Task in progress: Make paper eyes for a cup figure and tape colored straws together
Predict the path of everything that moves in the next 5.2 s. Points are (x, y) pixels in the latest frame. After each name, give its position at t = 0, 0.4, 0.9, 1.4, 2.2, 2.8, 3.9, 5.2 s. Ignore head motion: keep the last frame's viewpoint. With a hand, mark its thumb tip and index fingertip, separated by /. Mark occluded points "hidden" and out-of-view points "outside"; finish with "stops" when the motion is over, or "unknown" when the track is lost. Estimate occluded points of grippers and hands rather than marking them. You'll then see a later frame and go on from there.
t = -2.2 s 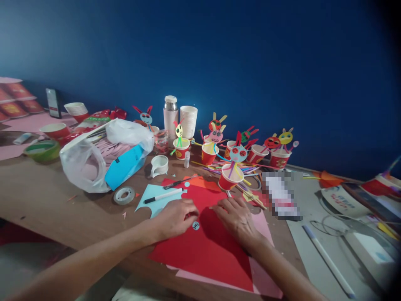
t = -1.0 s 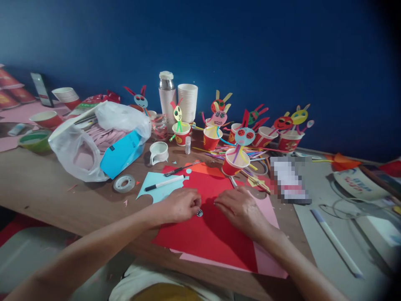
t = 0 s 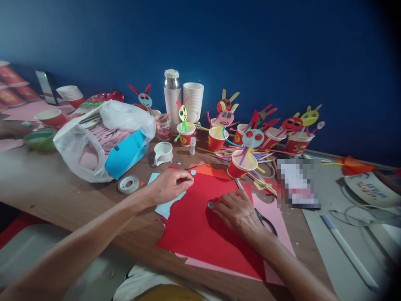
white glue stick: (192, 146) (192, 146) (192, 146) (192, 146) (192, 146) (192, 146) (192, 146) (214, 191)
left hand: (191, 182)/(193, 185) (181, 137)/(183, 135) (195, 174)/(193, 176) (198, 173)/(193, 172) (194, 170)/(196, 172) (192, 172)/(193, 174) (199, 179)/(202, 183) (219, 192)/(214, 189)
right hand: (216, 208)/(215, 207) (231, 195)/(228, 197) (230, 196)/(226, 200) (230, 195)/(228, 199) (229, 195)/(227, 199) (228, 198)/(225, 201) (228, 197)/(225, 203) (230, 203)/(223, 189)

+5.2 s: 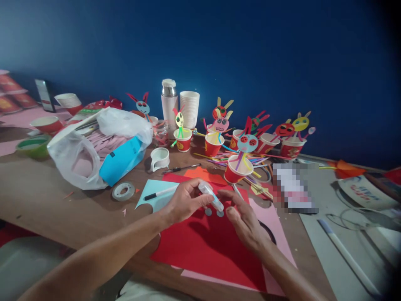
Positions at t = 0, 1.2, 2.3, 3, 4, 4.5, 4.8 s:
white glue stick: (211, 196) (216, 205) (215, 208) (213, 202) stops
left hand: (216, 198)/(211, 195) (219, 204)/(217, 204) (216, 207)/(216, 206) (213, 201)/(208, 205) stops
right hand: (227, 208)/(220, 195) (217, 212)/(219, 202) (228, 207)/(223, 233) (220, 214)/(220, 215) (221, 211)/(219, 217) (223, 210)/(218, 224) (226, 210)/(218, 221)

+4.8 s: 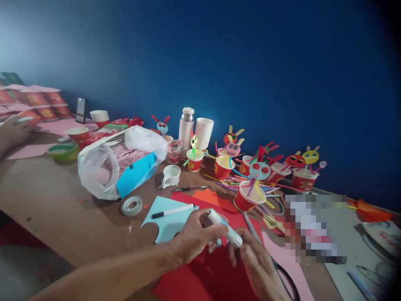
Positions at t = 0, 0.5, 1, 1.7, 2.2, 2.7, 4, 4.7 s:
white glue stick: (225, 228) (224, 226) (224, 227) (258, 226) (245, 235) (241, 237) (239, 235) (240, 233)
left hand: (230, 229)/(223, 230) (228, 226)/(222, 231) (229, 227)/(225, 233) outside (219, 277)/(226, 274) (222, 276)/(227, 268) (221, 274)/(227, 269) (220, 273)/(227, 267)
right hand: (242, 239)/(231, 253) (239, 237)/(232, 251) (241, 240)/(229, 235) (266, 221)/(261, 220) (245, 236)/(244, 230) (240, 240)/(239, 232) (238, 237)/(236, 231) (239, 235)/(240, 230)

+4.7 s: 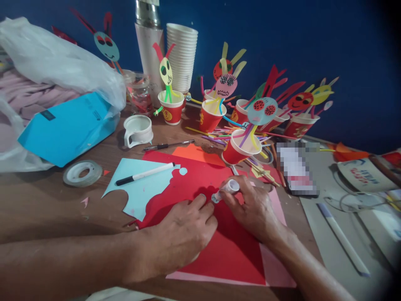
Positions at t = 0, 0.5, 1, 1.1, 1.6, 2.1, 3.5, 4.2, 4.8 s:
white glue stick: (226, 190) (223, 192) (224, 188) (225, 189) (223, 189) (231, 187) (243, 181) (238, 184) (215, 195)
round light blue paper eye: (215, 199) (215, 199) (215, 199) (215, 199) (215, 199) (218, 202) (220, 221) (211, 225) (211, 225)
left hand: (202, 229)/(209, 222) (206, 228)/(211, 221) (203, 229)/(209, 224) (204, 229)/(209, 223) (205, 230)/(209, 225) (204, 231)/(207, 228) (210, 233)/(214, 228) (200, 239)/(200, 232) (189, 217)/(190, 215)
right hand: (225, 191)/(226, 186) (222, 194)/(221, 188) (222, 189)/(224, 185) (223, 192)/(224, 187) (219, 191)/(221, 185) (230, 185)/(233, 183) (257, 170)/(250, 177) (249, 175)/(242, 181) (214, 200)/(214, 191)

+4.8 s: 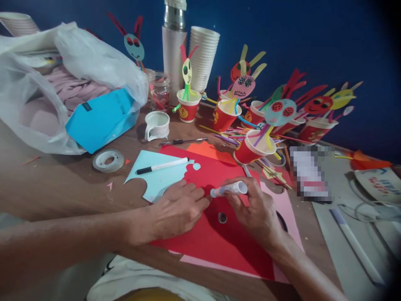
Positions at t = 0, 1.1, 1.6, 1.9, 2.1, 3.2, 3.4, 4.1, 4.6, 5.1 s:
white glue stick: (229, 189) (223, 188) (223, 185) (222, 187) (222, 186) (249, 183) (251, 184) (254, 181) (247, 177) (245, 180)
round light blue paper eye: (213, 193) (213, 193) (213, 195) (213, 195) (212, 193) (236, 193) (232, 188) (220, 174) (208, 197) (199, 184)
left hand: (203, 207)/(203, 206) (202, 209)/(203, 209) (201, 207)/(204, 208) (202, 209)/(203, 208) (202, 209)/(203, 209) (237, 199)/(249, 196) (241, 199)/(245, 203) (220, 173)/(216, 176) (212, 190)/(206, 198) (207, 196)/(209, 197)
right hand: (229, 193)/(229, 185) (220, 192)/(220, 185) (221, 187)/(221, 183) (219, 191)/(219, 185) (218, 188)/(219, 182) (258, 175)/(250, 188) (260, 175)/(250, 186) (266, 171)/(265, 181) (263, 173)/(257, 176) (261, 177)/(255, 178)

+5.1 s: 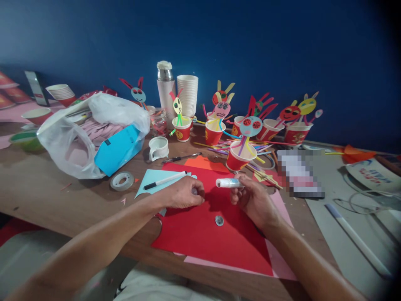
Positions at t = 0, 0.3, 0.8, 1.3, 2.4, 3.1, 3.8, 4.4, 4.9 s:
white glue stick: (229, 183) (228, 184) (227, 186) (226, 188) (224, 182) (217, 182) stops
round light blue paper eye: (195, 191) (193, 196) (188, 195) (182, 193) (182, 193) hidden hidden hidden hidden
left hand: (202, 201)/(204, 202) (198, 207)/(204, 206) (203, 184)/(197, 197) (195, 185)/(188, 191) (200, 177)/(205, 175) (220, 185)/(216, 186) (216, 183)/(213, 185) stops
right hand: (240, 179)/(238, 181) (239, 179)/(238, 185) (237, 179)/(236, 185) (237, 180)/(236, 184) (234, 185)/(228, 180) (234, 184)/(220, 191) (230, 187)/(218, 208) (224, 193)/(223, 200) (227, 188)/(223, 198)

